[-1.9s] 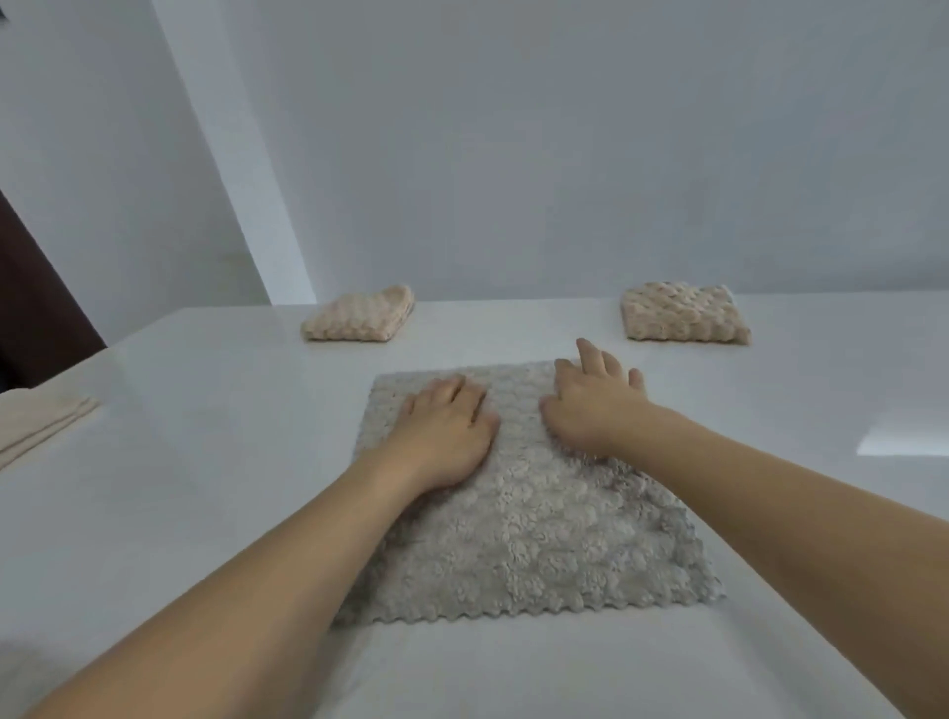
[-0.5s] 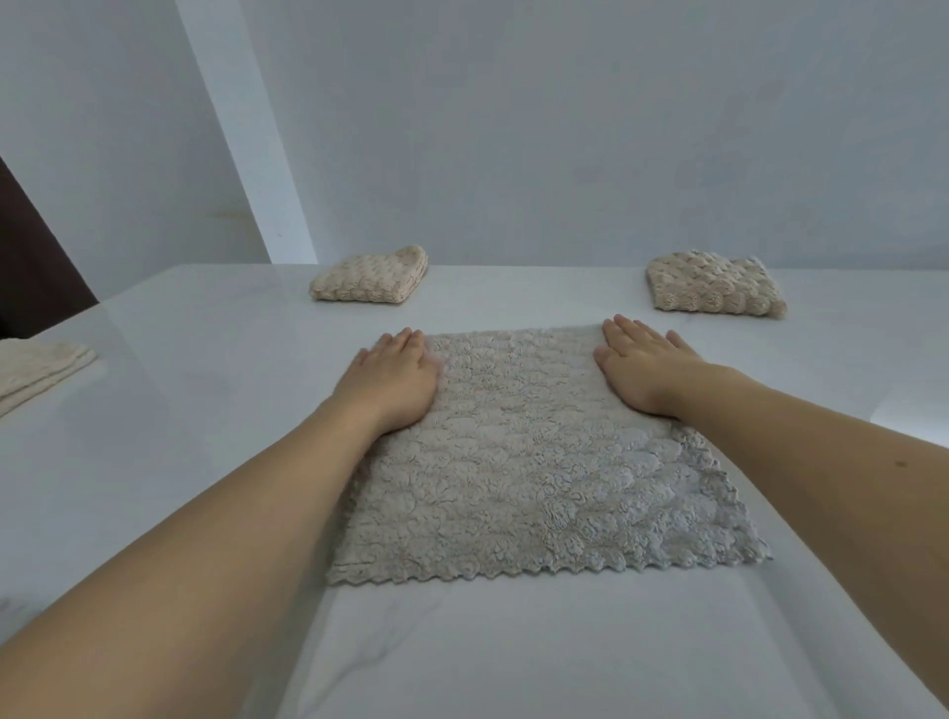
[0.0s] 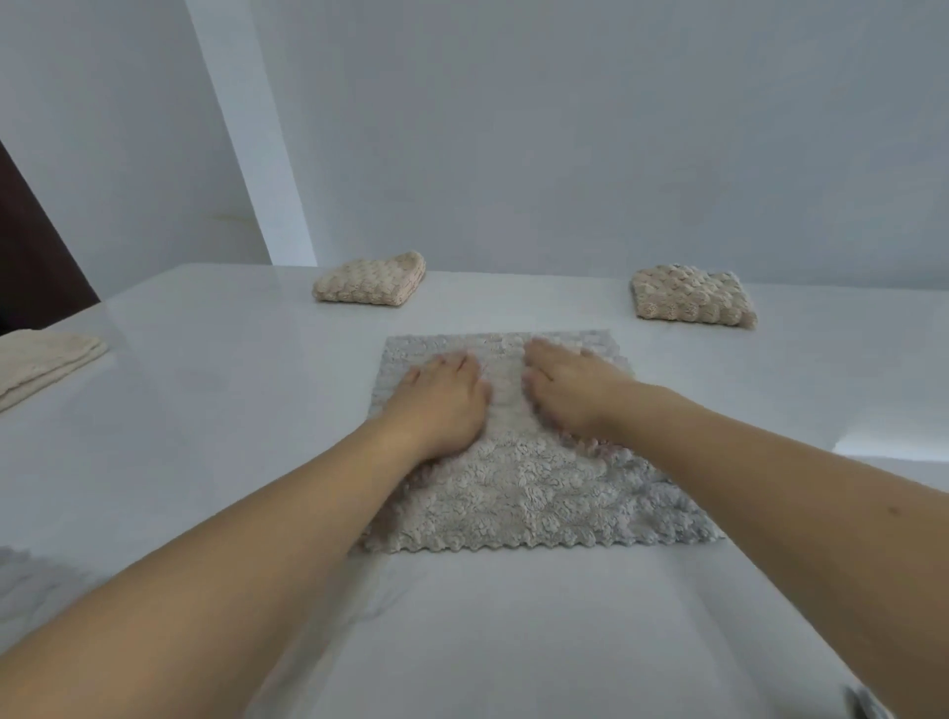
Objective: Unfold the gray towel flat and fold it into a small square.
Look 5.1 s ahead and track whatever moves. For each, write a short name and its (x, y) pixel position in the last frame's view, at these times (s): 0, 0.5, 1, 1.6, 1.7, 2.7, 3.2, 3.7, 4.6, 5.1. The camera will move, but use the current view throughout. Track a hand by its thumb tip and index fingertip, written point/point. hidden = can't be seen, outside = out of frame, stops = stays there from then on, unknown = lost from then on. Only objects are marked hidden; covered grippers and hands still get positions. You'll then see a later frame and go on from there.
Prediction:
left hand: (479, 368)/(467, 340) (432, 385)/(422, 354) (481, 429)/(471, 387) (415, 457)/(398, 405) (404, 451)/(392, 406) (426, 367)/(417, 337) (466, 404)/(455, 367) (402, 405)/(388, 370) (392, 396)/(379, 357) (468, 357)/(461, 331)
right hand: (530, 365)/(532, 332) (573, 384)/(573, 350) (531, 425)/(535, 386) (620, 433)/(624, 394) (642, 418)/(648, 392) (559, 364)/(558, 334) (517, 398)/(518, 363) (613, 402)/(616, 369) (600, 393)/(609, 362) (519, 363)/(519, 334)

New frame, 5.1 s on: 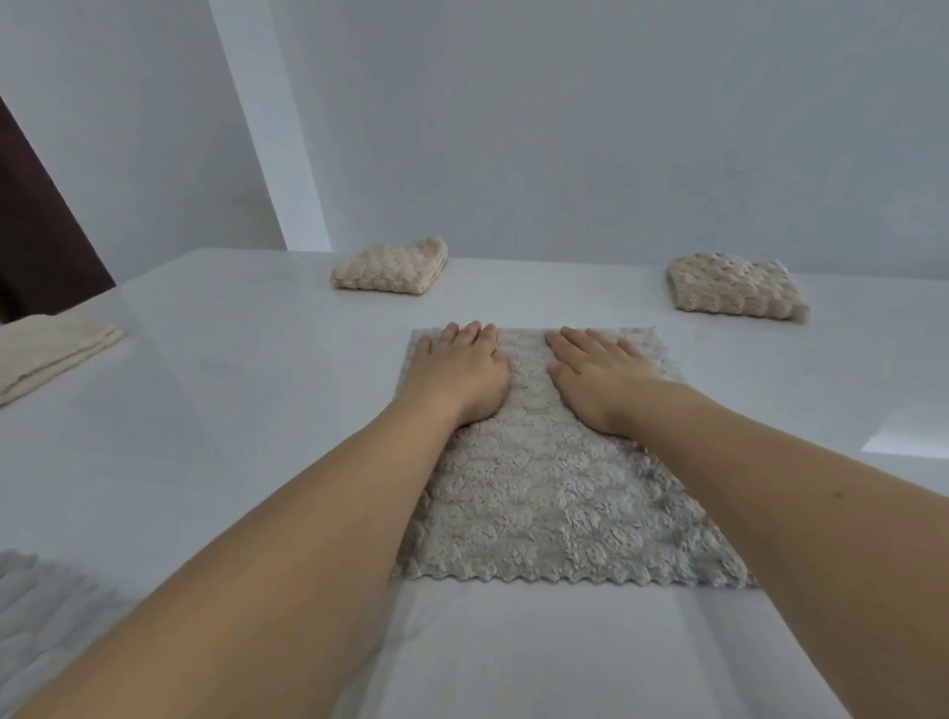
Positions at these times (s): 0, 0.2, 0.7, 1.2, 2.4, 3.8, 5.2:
gray textured towel: (549, 445) (549, 445) (549, 445) (549, 445) (555, 466) (534, 422) (534, 408)
left hand: (498, 350)/(489, 322) (497, 350)/(489, 321) (506, 370)/(492, 333) (427, 396)/(414, 357) (465, 540)/(472, 566) (450, 354)/(441, 362) (438, 338)/(440, 321)
right hand: (554, 357)/(552, 326) (555, 357)/(551, 327) (570, 378)/(571, 335) (627, 387)/(628, 350) (683, 549)/(673, 563) (594, 355)/(611, 355) (626, 329)/(617, 314)

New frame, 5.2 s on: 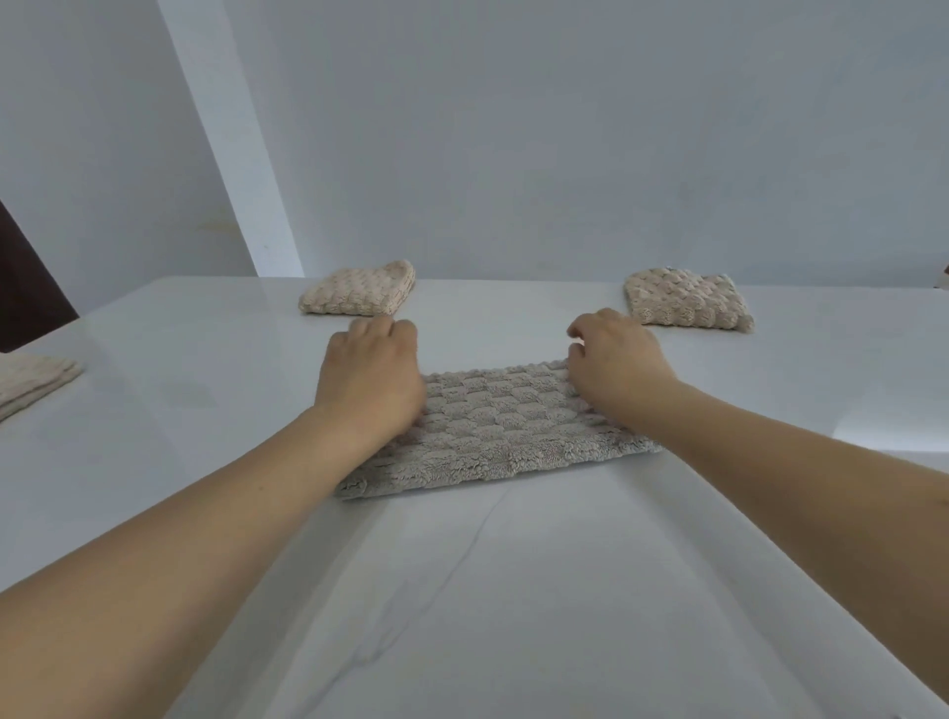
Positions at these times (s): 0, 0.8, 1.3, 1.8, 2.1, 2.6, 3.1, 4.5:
gray textured towel: (497, 426) (500, 426) (499, 427) (499, 427) (499, 427) (499, 427) (511, 452) (516, 510)
left hand: (402, 362)/(404, 345) (409, 417)/(392, 384) (492, 401)/(473, 366) (406, 371)/(391, 344) (464, 401)/(451, 368) (431, 438)/(421, 396) (578, 611)/(547, 595) (449, 434)/(437, 458)
right hand: (581, 345)/(574, 331) (588, 392)/(592, 359) (514, 393)/(516, 361) (566, 361)/(570, 324) (523, 399)/(524, 366) (561, 396)/(564, 361) (532, 379)/(571, 351) (550, 449)/(562, 448)

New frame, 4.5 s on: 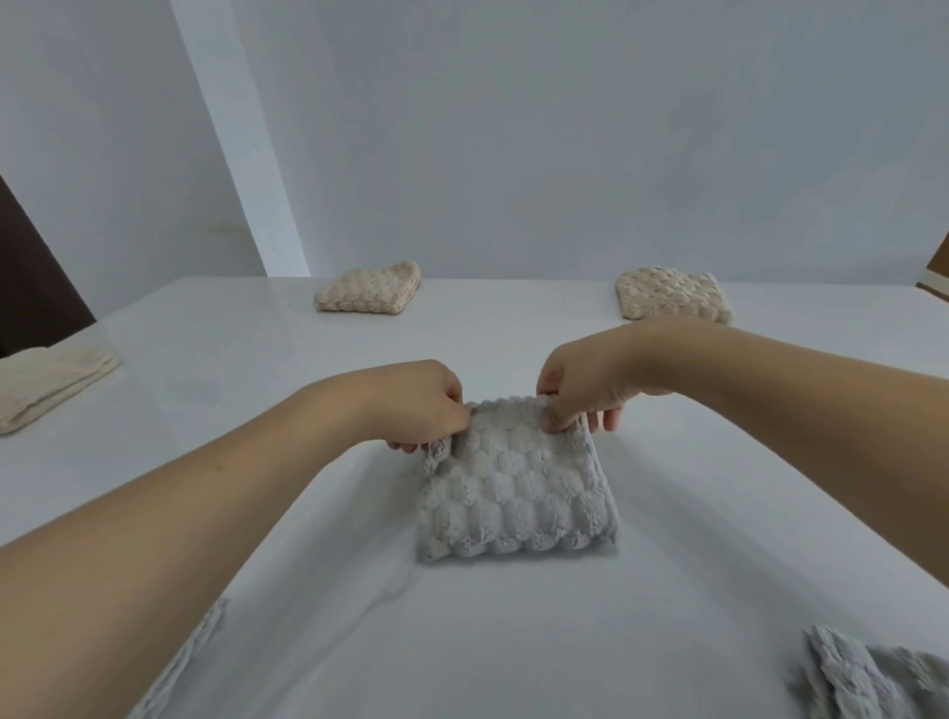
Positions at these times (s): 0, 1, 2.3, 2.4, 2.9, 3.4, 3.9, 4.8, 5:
gray textured towel: (516, 479) (527, 473) (557, 439) (554, 436) (540, 430) (530, 421) (527, 421) (535, 430) (537, 433)
left hand: (458, 414)/(447, 435) (475, 410)/(454, 420) (518, 428)/(502, 443) (503, 422)/(485, 434) (460, 419)/(445, 407) (588, 467)/(551, 452) (567, 478)/(548, 466) (563, 445)/(565, 455) (587, 472)/(567, 458)
right hand: (545, 426)/(555, 424) (498, 408)/(534, 420) (556, 371)/(593, 401) (558, 371)/(594, 401) (558, 385)/(568, 379) stops

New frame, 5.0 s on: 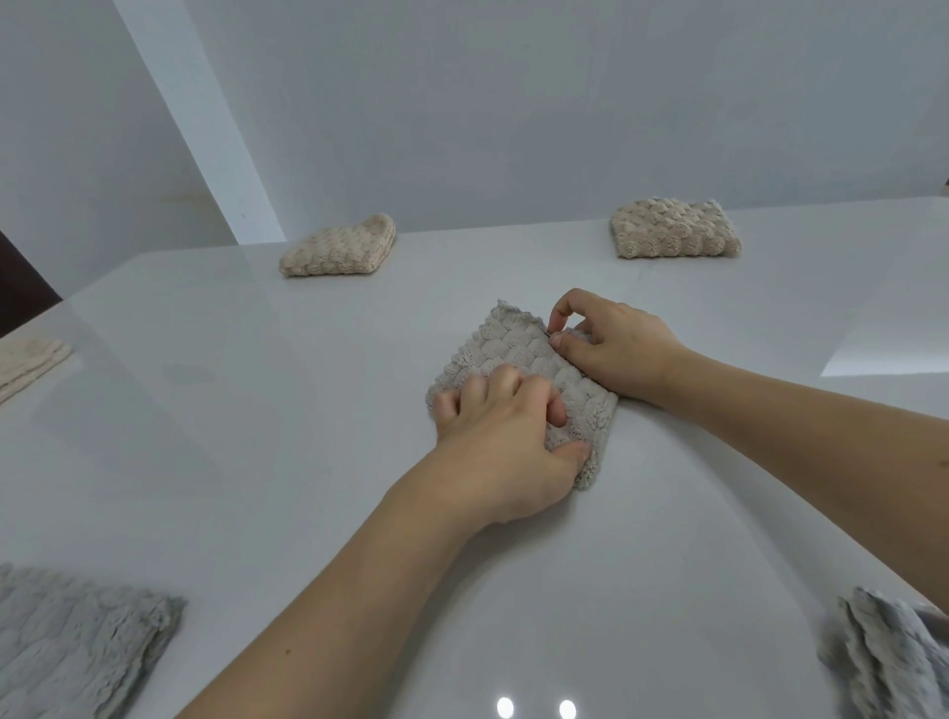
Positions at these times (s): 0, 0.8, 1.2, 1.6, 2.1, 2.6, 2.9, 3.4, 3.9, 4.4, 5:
gray textured towel: (526, 390) (528, 373) (534, 360) (538, 319) (641, 313) (933, 335) outside outside outside outside outside
left hand: (584, 429)/(561, 415) (481, 331)/(467, 370) (496, 303)/(483, 329) (480, 273)/(476, 292) (567, 265)/(567, 296) (849, 309)/(853, 320) (874, 306)/(861, 318) (896, 278)/(871, 300) (887, 286)/(867, 311) outside outside
right hand: (552, 332)/(553, 331) (557, 310)/(555, 288) (573, 277)/(574, 267) (567, 283)/(564, 308) (672, 245)/(651, 288) outside outside outside outside outside outside

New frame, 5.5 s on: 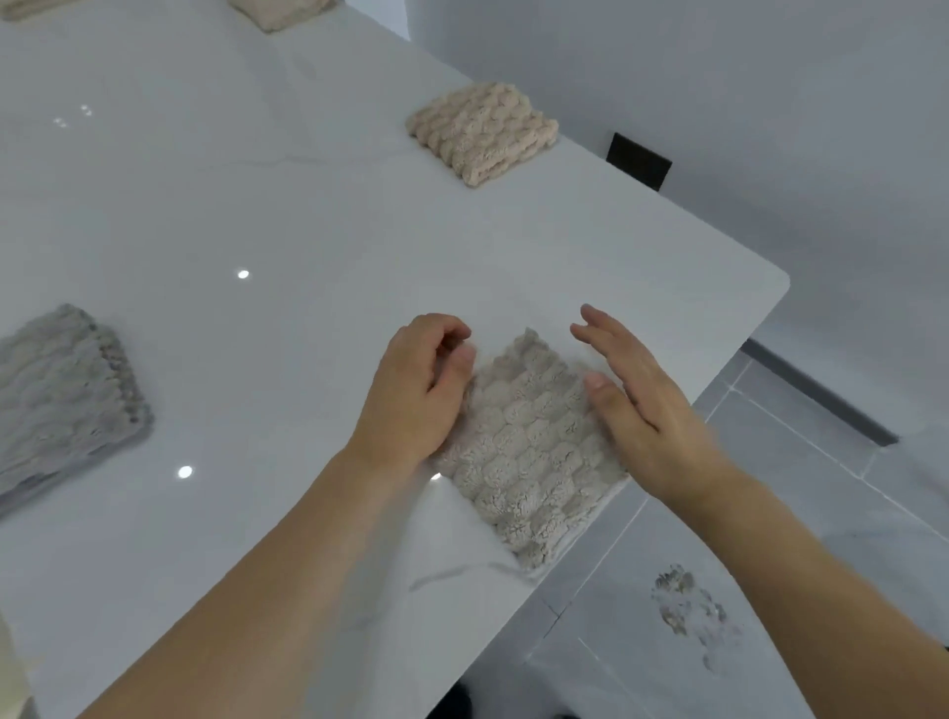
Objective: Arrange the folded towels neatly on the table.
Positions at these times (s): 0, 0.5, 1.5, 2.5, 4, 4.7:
left hand: (463, 345)/(465, 339) (502, 431)/(446, 395) (514, 383)/(532, 334) (81, 372)/(63, 322) (31, 335)/(94, 303) (39, 334)/(99, 303)
right hand: (593, 370)/(573, 327) (552, 392)/(518, 345) (560, 431)/(617, 389) (161, 367)/(180, 310) (49, 391)/(127, 349) (46, 414)/(137, 361)

